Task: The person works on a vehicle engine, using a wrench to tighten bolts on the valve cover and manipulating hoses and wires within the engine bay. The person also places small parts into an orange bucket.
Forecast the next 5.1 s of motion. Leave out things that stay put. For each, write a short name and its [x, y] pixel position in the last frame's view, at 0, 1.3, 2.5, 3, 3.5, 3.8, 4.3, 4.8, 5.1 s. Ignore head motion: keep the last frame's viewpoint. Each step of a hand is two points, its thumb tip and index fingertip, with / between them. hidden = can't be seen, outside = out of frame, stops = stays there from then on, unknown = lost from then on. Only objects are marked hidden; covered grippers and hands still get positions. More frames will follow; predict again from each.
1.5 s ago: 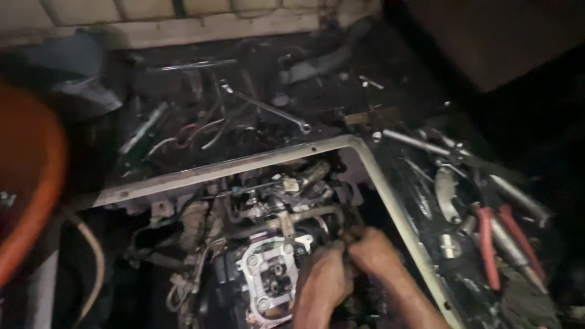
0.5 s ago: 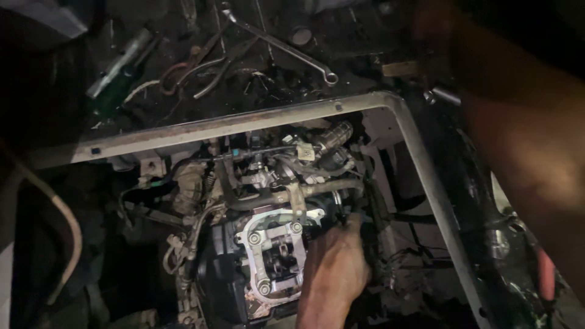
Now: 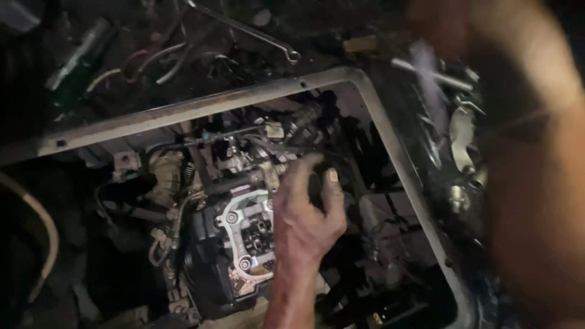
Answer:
small silver ring wrench: [430, 84] [304, 134] [343, 152] [338, 157] [335, 156] [336, 156] [335, 157] [345, 161] [336, 164]
left hand: [333, 172]/[318, 150] [307, 151]/[300, 149] [335, 174]/[332, 167] [331, 178]/[330, 172] [328, 179]/[327, 172] [328, 180]/[327, 171] [324, 187]/[325, 178] [332, 179]/[332, 166] [332, 178]/[327, 167]
right hand: [374, 55]/[359, 19] [325, 180]/[324, 177] [327, 173]/[325, 172] [325, 170]/[323, 169] [332, 171]/[330, 170] [328, 169]/[326, 168] [332, 170]/[330, 169] [341, 167]/[341, 167] [328, 166]/[327, 165]

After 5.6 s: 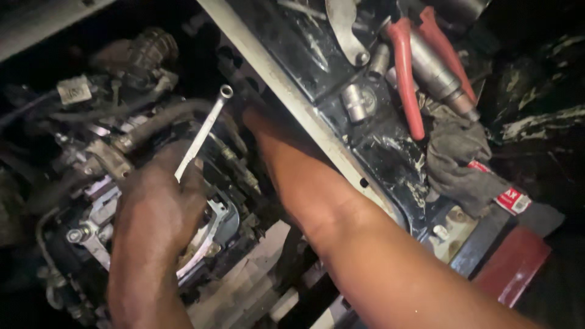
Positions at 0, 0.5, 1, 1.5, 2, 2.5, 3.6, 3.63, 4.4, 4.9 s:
small silver ring wrench: [199, 139] [196, 137] [214, 127] [238, 146] [210, 167] [115, 147] [92, 174] [81, 185] hidden hidden
silver bolt: hidden hidden hidden hidden [214, 128] [169, 167] [19, 184] [25, 181] [107, 154] [167, 131]
left hand: [197, 164]/[192, 144] [190, 158]/[190, 142] [188, 173]/[198, 156] [199, 161]/[205, 165] [183, 180]/[162, 160] [152, 182]/[161, 166] [22, 198]/[1, 181] [27, 196]/[5, 179] [87, 165]/[95, 158] [156, 140]/[158, 141]
right hand: [231, 112]/[228, 112] [239, 112]/[236, 113] [252, 113]/[247, 114] [233, 102]/[227, 101] [235, 140]/[217, 130] [162, 191]/[135, 144] [43, 230]/[76, 162] [24, 260]/[45, 179] [140, 151]/[110, 117] [160, 132]/[155, 124]

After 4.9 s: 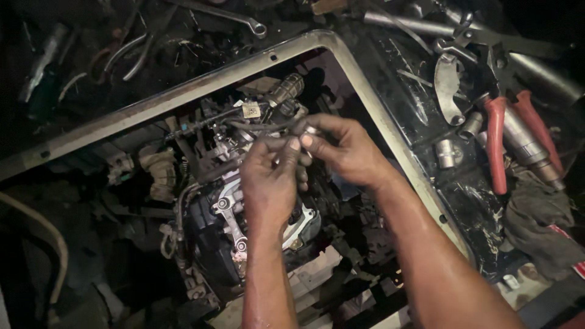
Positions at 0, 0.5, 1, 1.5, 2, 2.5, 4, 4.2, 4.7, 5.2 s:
left hand: [299, 141]/[297, 142] [267, 146]/[268, 144] [263, 139]/[268, 139] [263, 139]/[269, 140] [265, 141]/[271, 140] [260, 143]/[265, 144] [265, 147]/[269, 141] [266, 147]/[268, 143] [268, 146]/[269, 141] [270, 148]/[272, 144]
right hand: [302, 136]/[294, 132] [332, 128]/[335, 129] [319, 153]/[316, 156] [316, 156]/[315, 160] [321, 144]/[321, 149] [317, 153]/[314, 157] [315, 139]/[313, 143] [316, 144]/[312, 148] [316, 151]/[312, 154] [302, 135]/[301, 139]

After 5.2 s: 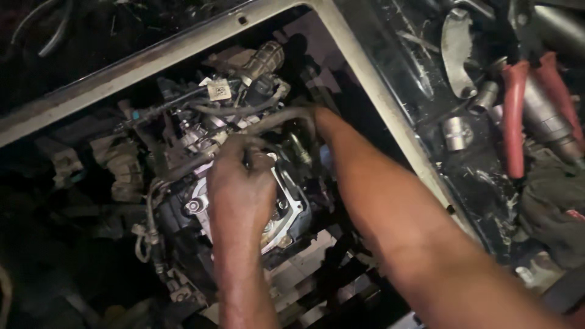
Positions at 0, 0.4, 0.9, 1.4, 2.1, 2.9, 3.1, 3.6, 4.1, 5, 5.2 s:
left hand: [258, 147]/[259, 140] [260, 147]/[262, 141] [259, 151]/[263, 142] [259, 152]/[263, 143] [265, 156]/[264, 141] [269, 154]/[263, 139] [269, 157]/[264, 146] [269, 161]/[262, 146] stops
right hand: [296, 117]/[295, 121] [307, 128]/[302, 131] [309, 132]/[303, 133] [313, 134]/[307, 136] [314, 129]/[308, 130] [308, 127]/[305, 128] [297, 109]/[296, 112] [308, 132]/[302, 131] [311, 137]/[301, 134] [304, 117]/[302, 122] [305, 114]/[303, 118]

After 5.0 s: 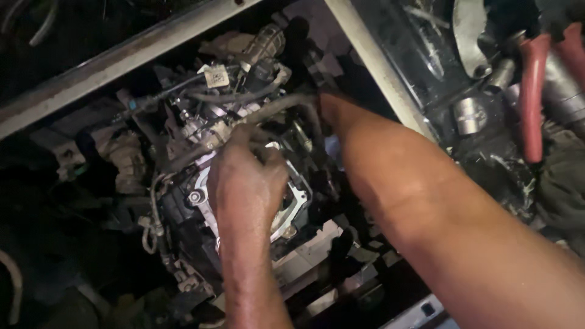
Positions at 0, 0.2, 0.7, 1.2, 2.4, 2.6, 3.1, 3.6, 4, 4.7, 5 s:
right hand: [303, 107]/[302, 112] [305, 103]/[302, 108] [317, 129]/[304, 122] [296, 108]/[295, 108] [309, 126]/[306, 124] [321, 125]/[312, 121] [312, 126]/[308, 127] [310, 130]/[305, 132] [299, 102]/[298, 107] [315, 133]/[309, 134] [312, 126]/[309, 125]

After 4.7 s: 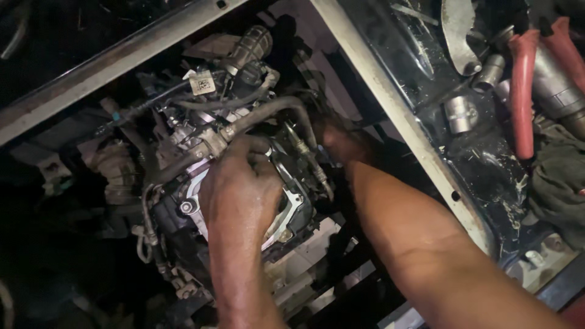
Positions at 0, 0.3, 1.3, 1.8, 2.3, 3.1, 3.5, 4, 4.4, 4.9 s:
left hand: [259, 161]/[261, 146] [260, 158]/[262, 144] [293, 179]/[270, 132] [290, 183]/[272, 135] [293, 182]/[278, 134] [273, 183]/[274, 138] [270, 184]/[275, 139] [271, 186]/[277, 140] [270, 192]/[277, 141] [269, 190]/[275, 143]
right hand: [308, 135]/[303, 137] [305, 129]/[302, 128] [284, 103]/[281, 100] [294, 111]/[289, 108] [301, 120]/[295, 119] [308, 117]/[300, 117] [304, 119]/[302, 122] [307, 126]/[300, 125] [305, 130]/[301, 130] [294, 117]/[291, 117]

